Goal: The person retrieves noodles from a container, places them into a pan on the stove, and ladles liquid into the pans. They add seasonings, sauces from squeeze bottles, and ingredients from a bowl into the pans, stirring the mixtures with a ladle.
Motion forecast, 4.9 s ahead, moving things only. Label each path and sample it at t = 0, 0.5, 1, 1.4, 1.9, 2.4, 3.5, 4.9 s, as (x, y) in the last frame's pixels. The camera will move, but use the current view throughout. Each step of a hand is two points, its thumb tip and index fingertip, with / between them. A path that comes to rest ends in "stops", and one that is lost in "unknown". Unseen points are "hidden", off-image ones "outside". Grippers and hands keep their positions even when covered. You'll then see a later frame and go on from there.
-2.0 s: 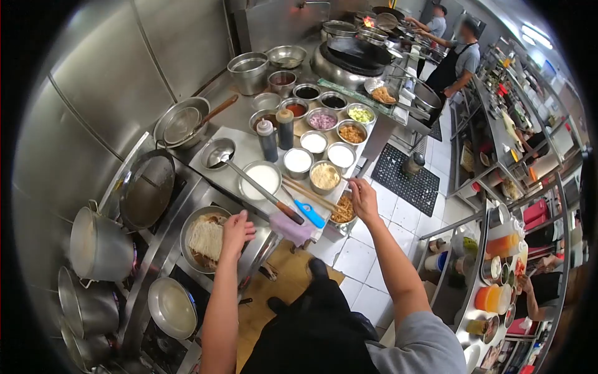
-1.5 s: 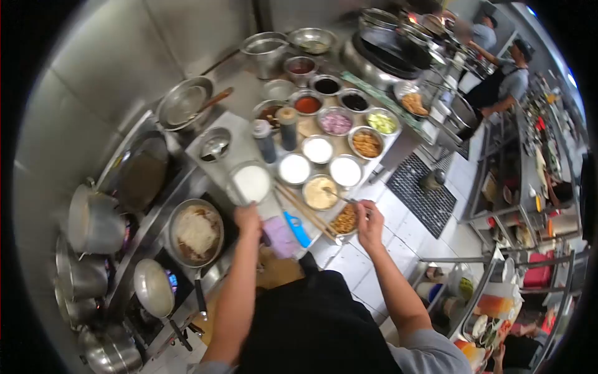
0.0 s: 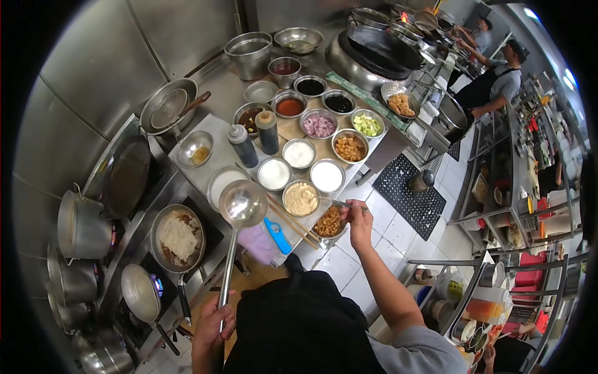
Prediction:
long steel ladle: (235, 236) (244, 228) (239, 225) (247, 219) (203, 241) (134, 316) (125, 331) (142, 317)
small metal spoon: (332, 201) (290, 174) (287, 171) (314, 176) (319, 196) hidden hidden hidden
dark sauce squeeze bottle with white cap: (243, 146) (243, 146) (243, 146) (243, 146) (243, 146) (244, 143) (158, 290) (166, 280)
left hand: (229, 307)/(233, 293) (232, 302)/(237, 286) (226, 295)/(233, 280) (225, 285)/(236, 270) (197, 312)/(208, 296) (165, 341)/(163, 338) (153, 353)/(152, 348) (155, 337)/(157, 331)
right hand: (357, 201)/(346, 203) (309, 181)/(305, 181) (324, 169)/(315, 172) (336, 190)/(331, 188) (320, 198)/(324, 186) (233, 151)/(251, 129) (152, 304)/(148, 280) (159, 297)/(154, 263)

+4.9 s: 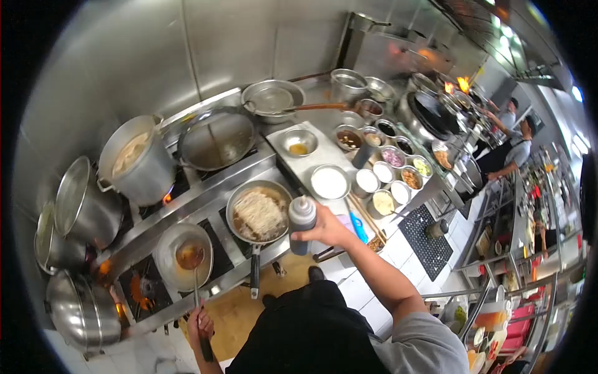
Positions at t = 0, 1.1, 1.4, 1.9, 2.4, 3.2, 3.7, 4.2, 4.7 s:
long steel ladle: (195, 279) (190, 284) (189, 293) (180, 287) (167, 294) (167, 288) (187, 284) (196, 286) (177, 281)
dark sauce squeeze bottle with white cap: (302, 224) (348, 148) stops
dark sauce squeeze bottle with tan cap: (367, 149) (367, 149) (367, 150) (349, 173) (243, 254) (236, 271) (292, 230) (388, 148) (295, 216)
left hand: (196, 307)/(201, 300) (215, 309)/(196, 301) (213, 318)/(197, 311) (195, 321)/(196, 324) (188, 335)/(189, 332) (183, 323)/(183, 324) (202, 313)/(195, 303) (208, 306)/(209, 305) (206, 317)/(205, 315)
right hand: (296, 237)/(296, 206) (370, 156)/(383, 142) (365, 147)/(373, 138) (344, 177)/(339, 154) (226, 263)/(226, 240) (221, 280)/(222, 246) (284, 243)/(284, 207) (381, 152)/(383, 132) (277, 226)/(264, 202)

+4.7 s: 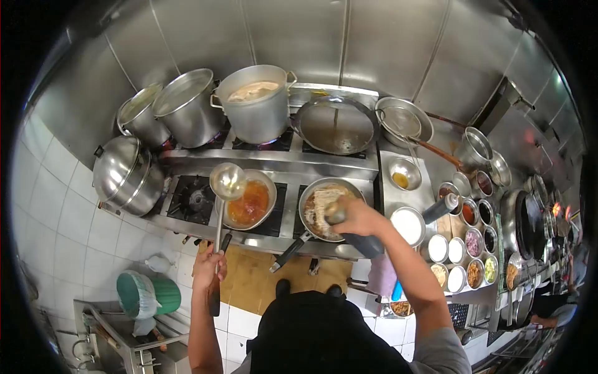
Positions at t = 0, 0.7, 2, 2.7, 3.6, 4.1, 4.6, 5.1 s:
long steel ladle: (222, 211) (214, 212) (221, 215) (236, 220) outside outside outside (387, 367)
dark sauce squeeze bottle with tan cap: (355, 232) (289, 219) (470, 218) (454, 221) stops
left hand: (221, 253)/(222, 251) (208, 253)/(211, 251) (214, 252)/(211, 230) (246, 252)/(245, 250) outside outside unknown
right hand: (335, 230)/(340, 203) (267, 220)/(283, 204) (466, 214)/(481, 211) (410, 258)/(408, 254) outside outside outside outside

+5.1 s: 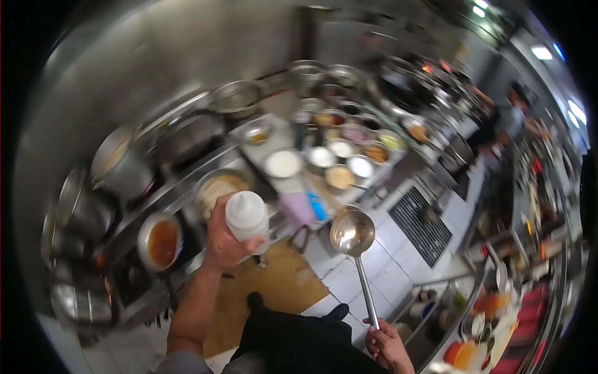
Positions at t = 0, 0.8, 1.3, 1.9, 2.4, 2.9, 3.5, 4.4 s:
long steel ladle: (360, 265) (152, 253) (155, 252) (159, 251) (163, 252) (162, 256) (164, 246) (409, 325)
translucent white squeeze bottle: (248, 221) (133, 278) (137, 273) (133, 272) (134, 266) (134, 267) (131, 274) (475, 294)
left hand: (261, 241)/(243, 200) (147, 272)/(140, 264) (150, 274)/(142, 266) (146, 273)/(139, 265) (148, 268)/(139, 259) (148, 269)/(141, 261) (136, 265)/(126, 259) (468, 289)/(476, 273)
right hand: (368, 330)/(361, 325) (174, 272)/(177, 274) (174, 274)/(179, 276) (179, 274)/(183, 272) (181, 274)/(186, 271) (180, 276)/(184, 279) (195, 276)/(191, 258) (389, 352)/(385, 358)

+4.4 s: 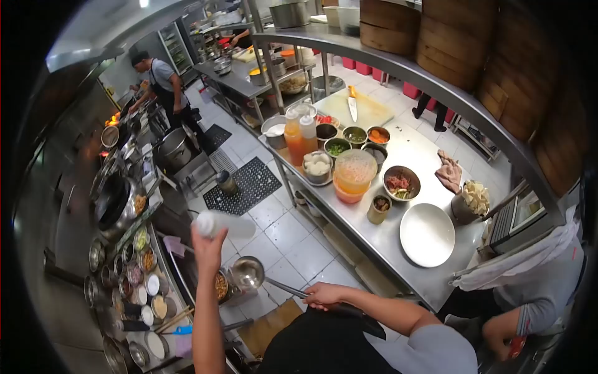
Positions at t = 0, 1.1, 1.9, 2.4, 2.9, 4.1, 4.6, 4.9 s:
long steel ladle: (273, 282) (233, 181) (241, 117) hidden hidden hidden hidden hidden
translucent white squeeze bottle: (225, 225) (280, 132) (274, 125) stops
left hand: (224, 230)/(209, 218) (282, 142)/(281, 124) (198, 53)/(200, 51) (213, 49)/(216, 46) unknown
right hand: (303, 303)/(310, 306) (242, 200)/(244, 203) (242, 128)/(242, 131) (256, 122)/(253, 126) unknown

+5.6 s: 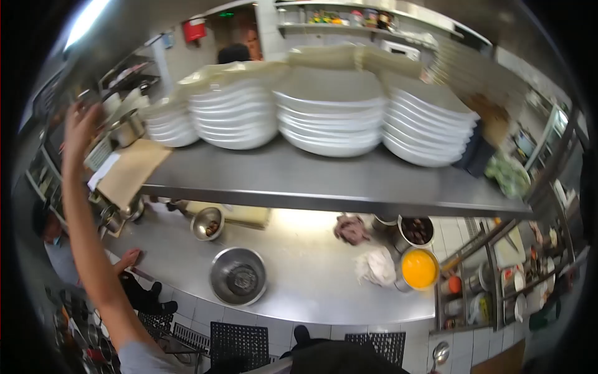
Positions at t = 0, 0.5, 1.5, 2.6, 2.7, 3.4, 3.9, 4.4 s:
long steel ladle: (439, 357) (470, 351) (470, 343) (456, 352) (454, 353) (459, 351) (466, 363) outside
small glass seasoning jar: (87, 101) (445, 307) hidden (396, 250) (379, 241) hidden hidden hidden
left hand: (84, 113)/(82, 107) (444, 319)/(444, 298) (459, 321)/(466, 315) (398, 260)/(394, 243) (381, 251)/(377, 233) (393, 265)/(388, 261) (514, 320)/(510, 318) (488, 349)/(492, 338)
right hand: (433, 372)/outside outside outside/(460, 373) outside outside outside outside outside

